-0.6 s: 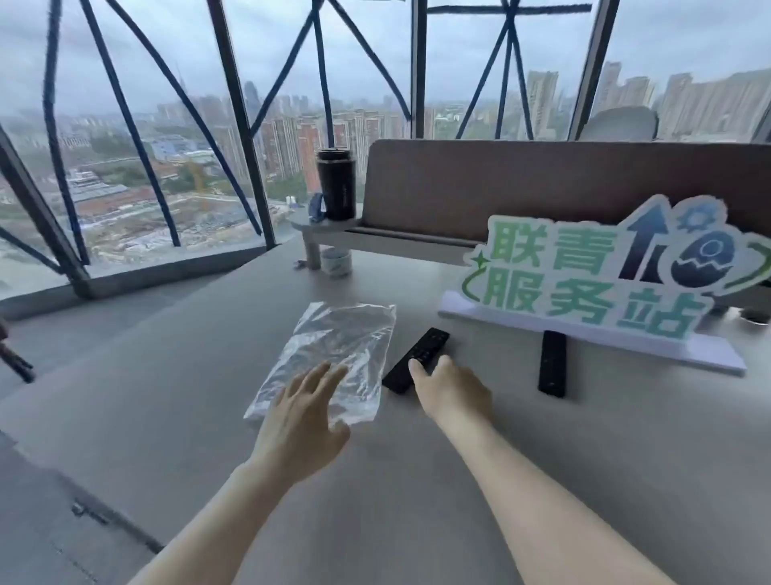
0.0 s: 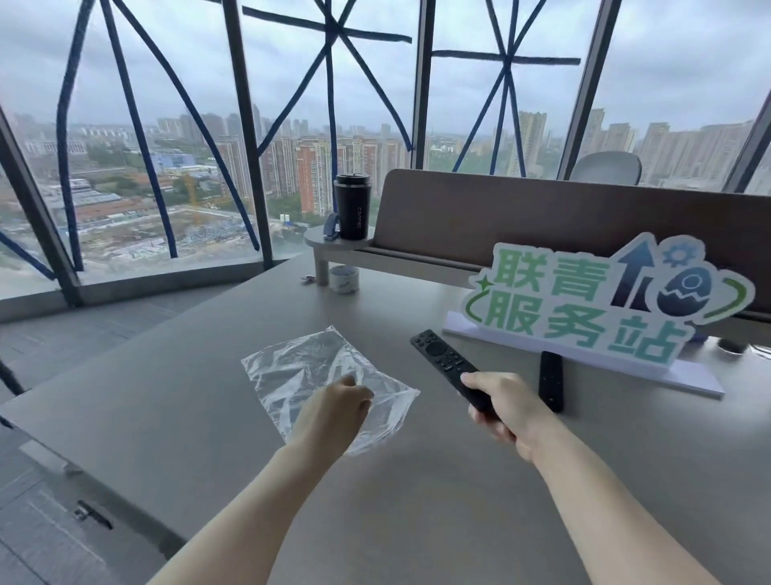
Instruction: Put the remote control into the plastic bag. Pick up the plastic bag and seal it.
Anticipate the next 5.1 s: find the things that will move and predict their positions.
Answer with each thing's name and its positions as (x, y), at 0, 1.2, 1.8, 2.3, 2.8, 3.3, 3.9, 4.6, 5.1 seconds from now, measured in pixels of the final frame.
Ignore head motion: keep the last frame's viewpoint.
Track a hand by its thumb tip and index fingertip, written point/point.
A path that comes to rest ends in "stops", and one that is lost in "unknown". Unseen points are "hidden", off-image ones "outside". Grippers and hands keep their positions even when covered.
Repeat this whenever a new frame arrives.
clear plastic zip bag: (325, 386) (432, 406) (482, 430) (529, 457) (522, 463) (507, 465) (640, 419) outside outside
black remote control: (455, 372) (581, 528) (581, 528) (581, 528) (581, 528) hidden hidden hidden hidden
black remote control: (551, 380) (581, 407) (565, 466) (504, 465) (504, 465) hidden hidden hidden hidden
black remote control: hidden outside outside outside (608, 501) hidden hidden hidden hidden
left hand: (365, 397)/(368, 404) (484, 394)/(479, 412) (560, 405)/(561, 409) (633, 444)/(632, 457) (617, 451)/(616, 458) (574, 541)/(577, 486) (569, 297)/(575, 287) (679, 345)/(690, 356) (735, 354)/(731, 350)
right hand: (465, 382)/(464, 397) (574, 413)/(575, 432) (583, 464)/(574, 505) outside (652, 523)/(640, 535) (628, 474)/(607, 463) outside outside (768, 344)/(769, 355)

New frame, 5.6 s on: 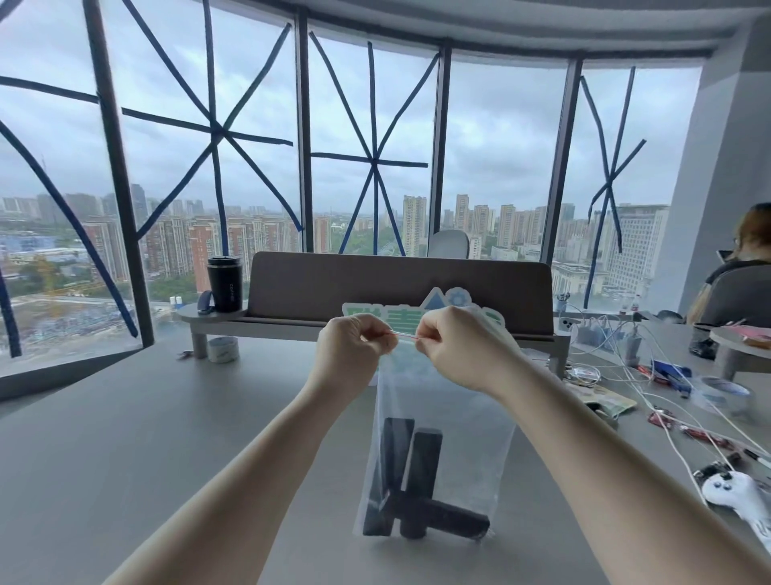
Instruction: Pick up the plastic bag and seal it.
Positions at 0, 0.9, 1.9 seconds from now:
clear plastic zip bag: (436, 440) (369, 437) (234, 387)
left hand: (392, 337)/(393, 342) (296, 329)/(299, 333) (175, 386)/(178, 384)
right hand: (418, 336)/(422, 348) (435, 336)/(459, 352) (262, 390)/(268, 394)

